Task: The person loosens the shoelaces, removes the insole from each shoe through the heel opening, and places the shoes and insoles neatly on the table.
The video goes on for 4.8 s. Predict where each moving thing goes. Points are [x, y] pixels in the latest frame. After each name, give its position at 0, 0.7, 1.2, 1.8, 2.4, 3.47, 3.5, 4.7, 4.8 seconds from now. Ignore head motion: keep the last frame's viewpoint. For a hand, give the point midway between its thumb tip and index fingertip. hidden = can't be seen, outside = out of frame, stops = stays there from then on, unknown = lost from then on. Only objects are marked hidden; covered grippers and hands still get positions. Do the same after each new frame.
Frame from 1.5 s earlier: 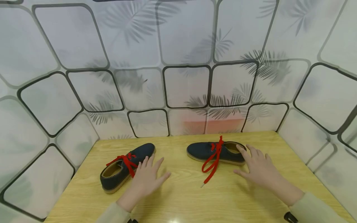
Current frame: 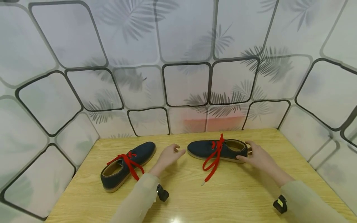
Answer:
navy shoe with red laces: [216, 151] [216, 151] [217, 150] [217, 151] [214, 152] [201, 161] [201, 161] [193, 173] [193, 173]
red shoelace: [215, 154] [215, 154] [215, 154] [215, 154] [213, 156] [204, 165] [204, 165] [195, 177] [195, 177]
left hand: [183, 149] [188, 147] [189, 148] [189, 148] [185, 150] [172, 166] [171, 167] [162, 179] [162, 179]
right hand: [240, 149] [241, 151] [241, 150] [241, 151] [239, 151] [227, 159] [226, 159] [219, 171] [218, 172]

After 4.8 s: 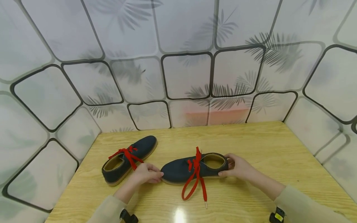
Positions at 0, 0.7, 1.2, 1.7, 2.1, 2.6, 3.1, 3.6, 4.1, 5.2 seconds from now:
right hand: [220, 167] [220, 167] [220, 167] [218, 162] [214, 154] [206, 151] [201, 154] [198, 156] [196, 153] [198, 148]

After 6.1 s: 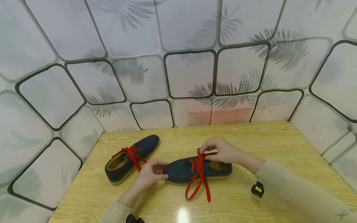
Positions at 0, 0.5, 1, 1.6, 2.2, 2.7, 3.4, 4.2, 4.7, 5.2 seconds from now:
right hand: [202, 156] [202, 158] [204, 156] [207, 148] [204, 159] [206, 153] [207, 148] [204, 159] [208, 151] [210, 143]

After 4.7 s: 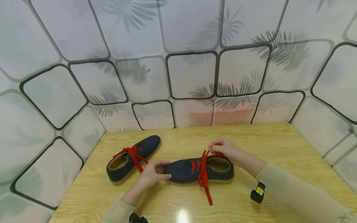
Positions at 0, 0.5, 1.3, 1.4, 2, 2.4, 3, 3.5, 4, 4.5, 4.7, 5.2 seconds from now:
right hand: [209, 151] [211, 144] [206, 156] [206, 158] [209, 155] [212, 148] [208, 153] [206, 160] [208, 155] [212, 148] [212, 146] [211, 151]

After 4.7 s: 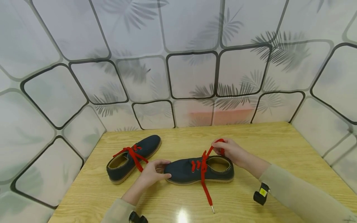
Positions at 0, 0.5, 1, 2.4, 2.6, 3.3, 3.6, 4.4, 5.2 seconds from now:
right hand: [212, 146] [211, 150] [207, 160] [210, 148] [208, 150] [207, 157] [208, 156] [210, 151] [211, 148]

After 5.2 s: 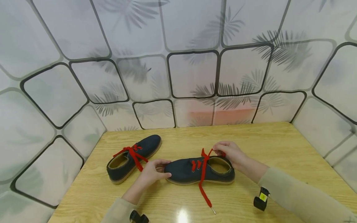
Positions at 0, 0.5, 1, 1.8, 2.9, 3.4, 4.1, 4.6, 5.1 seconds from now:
right hand: [212, 148] [215, 146] [215, 139] [214, 135] [205, 157] [205, 158] [205, 160] [205, 156] [205, 160]

